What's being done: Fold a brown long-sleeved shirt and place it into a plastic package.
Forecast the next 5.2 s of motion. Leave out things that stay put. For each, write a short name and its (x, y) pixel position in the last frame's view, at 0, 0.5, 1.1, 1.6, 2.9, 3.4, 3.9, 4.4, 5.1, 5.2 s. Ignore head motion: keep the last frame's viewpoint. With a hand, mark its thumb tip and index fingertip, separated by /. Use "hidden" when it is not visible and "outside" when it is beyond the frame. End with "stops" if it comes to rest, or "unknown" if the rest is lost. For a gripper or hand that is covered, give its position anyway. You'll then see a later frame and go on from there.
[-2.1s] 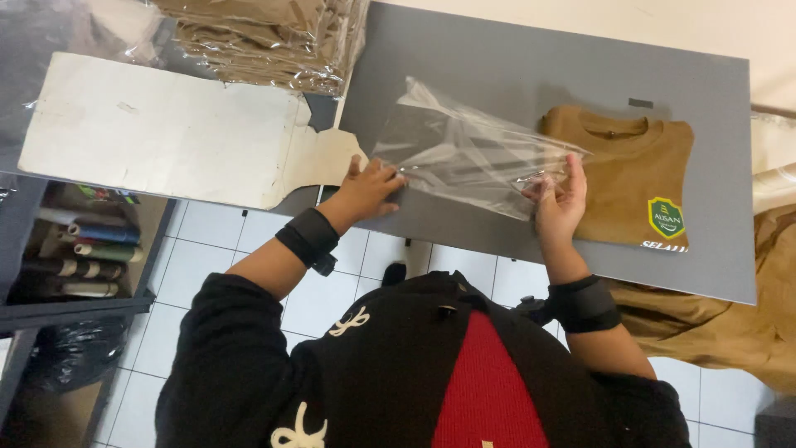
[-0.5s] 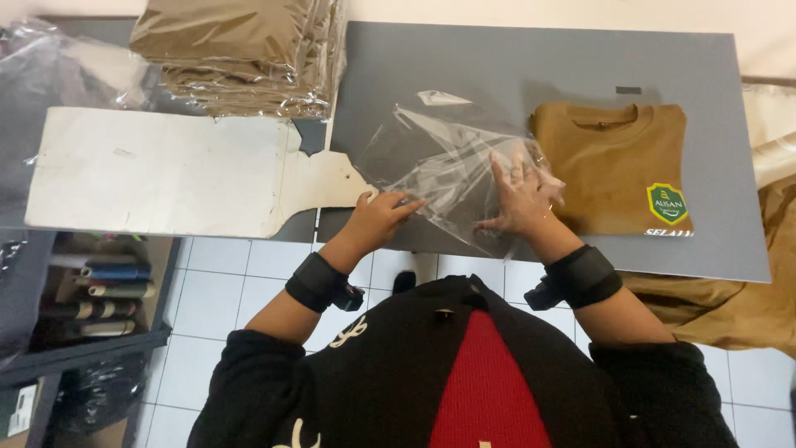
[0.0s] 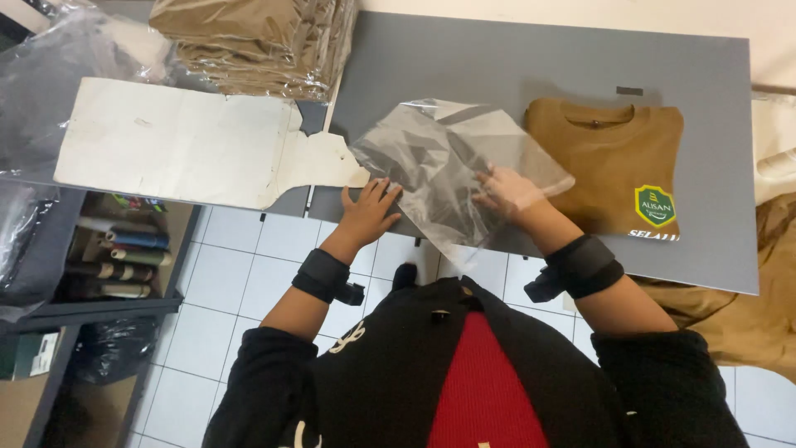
clear plastic bag: (458, 174) (466, 164) (455, 178) (434, 153) (452, 168) stops
folded brown shirt with green logo: (604, 169) (604, 169) (604, 169) (604, 187) (675, 215) (684, 223) (702, 223) (672, 243) (671, 275) (675, 274)
left hand: (397, 219)/(399, 192) (395, 214)/(392, 188) (404, 231)/(410, 209) (409, 207)/(397, 184) (555, 250)/(570, 220) (569, 251)/(579, 247) (570, 236)/(589, 229) (562, 238)/(606, 245) (568, 289)/(611, 287) (571, 284)/(605, 282)
right hand: (478, 202)/(481, 181) (465, 226)/(457, 170) (490, 268)/(477, 232) (574, 260)/(582, 224) (676, 295)/(673, 278) (654, 305)/(666, 284) (717, 307)/(707, 283) (701, 323)/(678, 287) (702, 326)/(687, 310) (711, 321)/(698, 309)

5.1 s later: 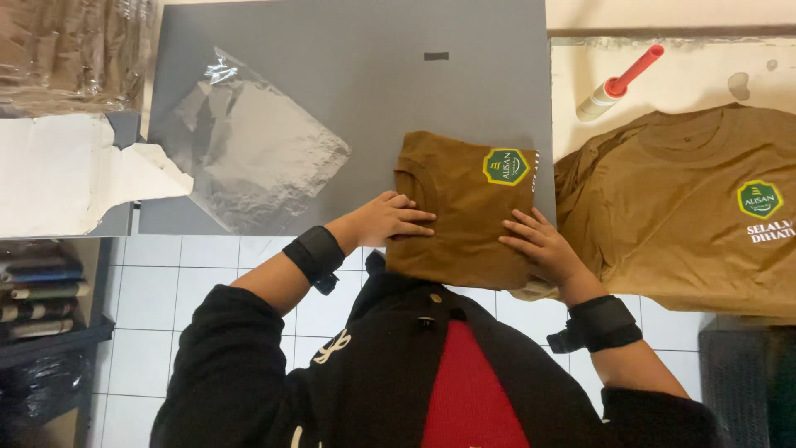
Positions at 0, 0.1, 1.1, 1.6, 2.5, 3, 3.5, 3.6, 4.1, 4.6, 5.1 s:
clear plastic bag: (255, 147) (255, 147) (255, 147) (255, 147) (301, 130) (307, 126) (300, 160) (297, 172) (300, 171) (295, 163) (352, 155)
folded brown shirt with green logo: (464, 209) (468, 206) (447, 148) (427, 202) (459, 228) (426, 217) (388, 228) (392, 227) (415, 230) (363, 252) (372, 245)
left hand: (400, 240)/(432, 230) (404, 234)/(430, 226) (406, 146)/(378, 128) (390, 205)/(400, 153) (300, 204)/(307, 201) (344, 173)/(338, 176) (325, 169)/(326, 167) (325, 172)/(326, 170) (317, 181)/(316, 179) (333, 184)/(335, 181) (313, 160)/(320, 151)
right hand: (520, 250)/(500, 238) (523, 244)/(507, 235) (467, 172)/(469, 144) (434, 209)/(428, 173) (473, 238)/(469, 213) (447, 240)/(446, 206) (404, 246)/(400, 215) (406, 247)/(405, 215) (424, 244)/(436, 231) (384, 257)/(368, 238) (402, 253)/(382, 227)

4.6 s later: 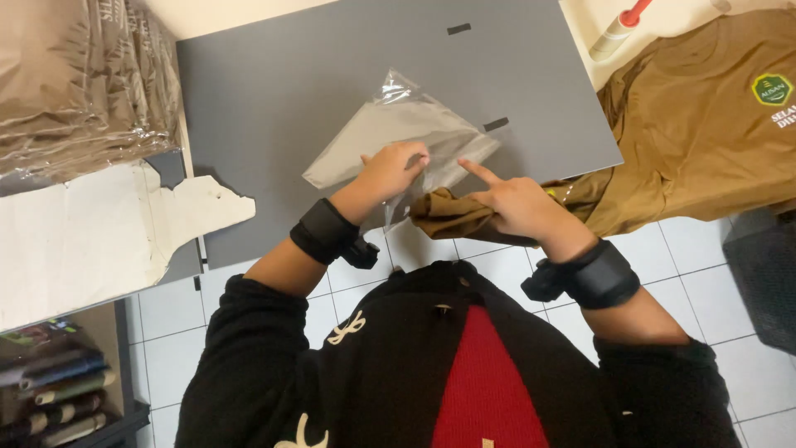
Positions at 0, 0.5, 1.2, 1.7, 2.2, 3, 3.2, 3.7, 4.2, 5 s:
clear plastic bag: (400, 143) (447, 127) (440, 140) (443, 119) (437, 121) (446, 96) (443, 78) (471, 65) (432, 103) (445, 114)
folded brown shirt with green logo: (479, 217) (473, 215) (494, 216) (493, 204) (520, 213) (498, 183) (464, 131) (502, 117) (500, 129) (503, 152)
left hand: (425, 163)/(423, 163) (389, 153)/(386, 147) (403, 148)/(403, 129) (478, 180)/(471, 168) (447, 137)/(440, 138) (505, 129)/(501, 125) (522, 172)/(523, 147) (415, 169)/(414, 134) (409, 144)/(413, 138) (398, 202)/(399, 169)
right hand: (500, 215)/(478, 203) (503, 215)/(477, 196) (519, 214)/(489, 196) (516, 199)/(490, 185) (549, 215)/(536, 200) (485, 164)/(492, 143) (468, 137)/(470, 112) (508, 105)/(492, 77) (506, 128)/(489, 102) (495, 159)/(481, 142)

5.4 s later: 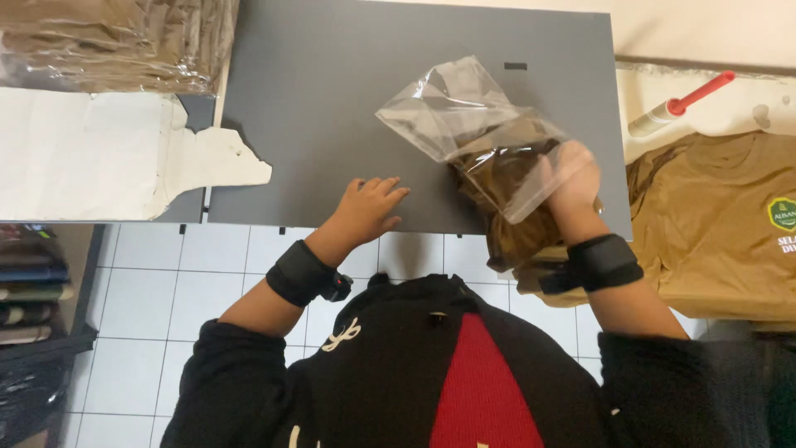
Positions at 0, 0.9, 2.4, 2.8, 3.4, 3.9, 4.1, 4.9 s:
clear plastic bag: (479, 134) (466, 140) (454, 153) (437, 197) (434, 221) (439, 217) (440, 217) (432, 215)
folded brown shirt with green logo: (522, 187) (510, 199) (512, 210) (505, 211) (498, 214) (508, 216) (508, 215) (496, 221)
left hand: (394, 222)/(405, 190) (386, 198)/(402, 174) (456, 226)/(449, 221) (428, 216)/(432, 183) (384, 172)/(380, 163) (386, 160)/(376, 157) (381, 166)/(374, 161) (344, 155)/(334, 157)
right hand: (544, 159)/(562, 156) (450, 213)/(430, 192) (498, 177)/(505, 159) (479, 198)/(468, 173) (463, 218)/(440, 186) (472, 216)/(451, 179) (471, 212)/(451, 171) (543, 192)/(556, 167)

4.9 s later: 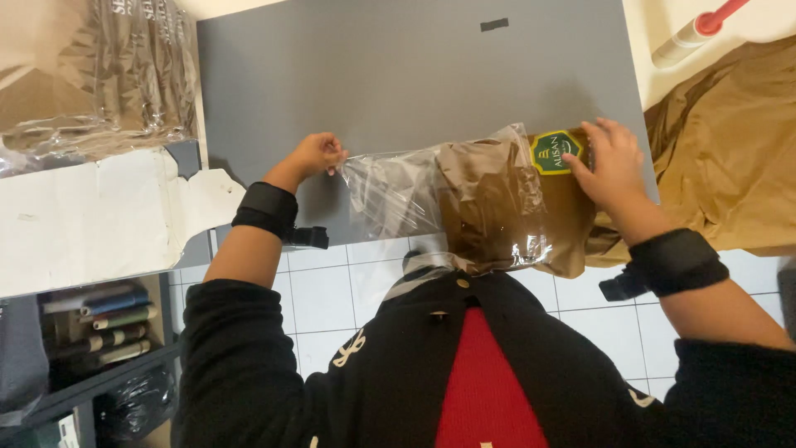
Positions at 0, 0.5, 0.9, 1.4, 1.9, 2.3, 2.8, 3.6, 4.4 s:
clear plastic bag: (445, 205) (447, 206) (450, 199) (422, 130) (409, 105) (414, 110) (366, 114) (457, 90) (486, 11)
folded brown shirt with green logo: (514, 203) (519, 203) (518, 197) (493, 161) (490, 158) (489, 159) (492, 149) (480, 0) outside
left hand: (349, 155)/(339, 159) (343, 163)/(341, 169) (346, 126)/(344, 124) (399, 135)/(407, 94) (445, 211)/(463, 188) (451, 209)/(467, 193) (478, 142)/(480, 127) (355, 12)/(374, 7) outside
right hand: (563, 165)/(576, 134) (574, 255)/(577, 245) (558, 259)/(555, 239) (532, 229)/(504, 218) (556, 249)/(550, 241) (589, 224)/(584, 211) (571, 182)/(567, 125) (553, 43)/(558, 6) outside

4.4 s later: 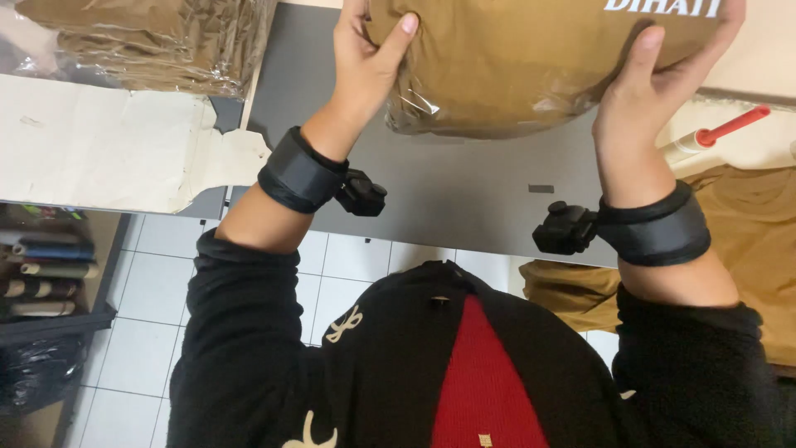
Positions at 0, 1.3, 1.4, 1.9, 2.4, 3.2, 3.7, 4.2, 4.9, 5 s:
clear plastic bag: (510, 87) (500, 80) (505, 99) (477, 162) (482, 161) (472, 161) (478, 165) (480, 166) (481, 174) (481, 176)
folded brown shirt with green logo: (522, 56) (495, 91) (487, 99) (462, 152) (467, 154) (455, 156) (456, 162) (464, 163) (468, 169) (468, 171)
left hand: (411, 23)/outside (425, 19)/(458, 18) (492, 186)/(520, 156) (373, 214)/(382, 196) (375, 185)/(389, 164) (390, 213)/(392, 195) (396, 220)/(398, 204) (403, 217)/(406, 207) (395, 214)/(405, 213) (395, 219)/(404, 218)
right hand: (645, 47)/(724, 2) (665, 14)/(679, 11) (661, 53)/(677, 54) (548, 259)/(555, 253) (525, 246)/(534, 245) (543, 199)/(551, 184) (558, 193)/(556, 195) (539, 218)/(533, 220) (532, 228)/(536, 235) (532, 233)/(536, 240)

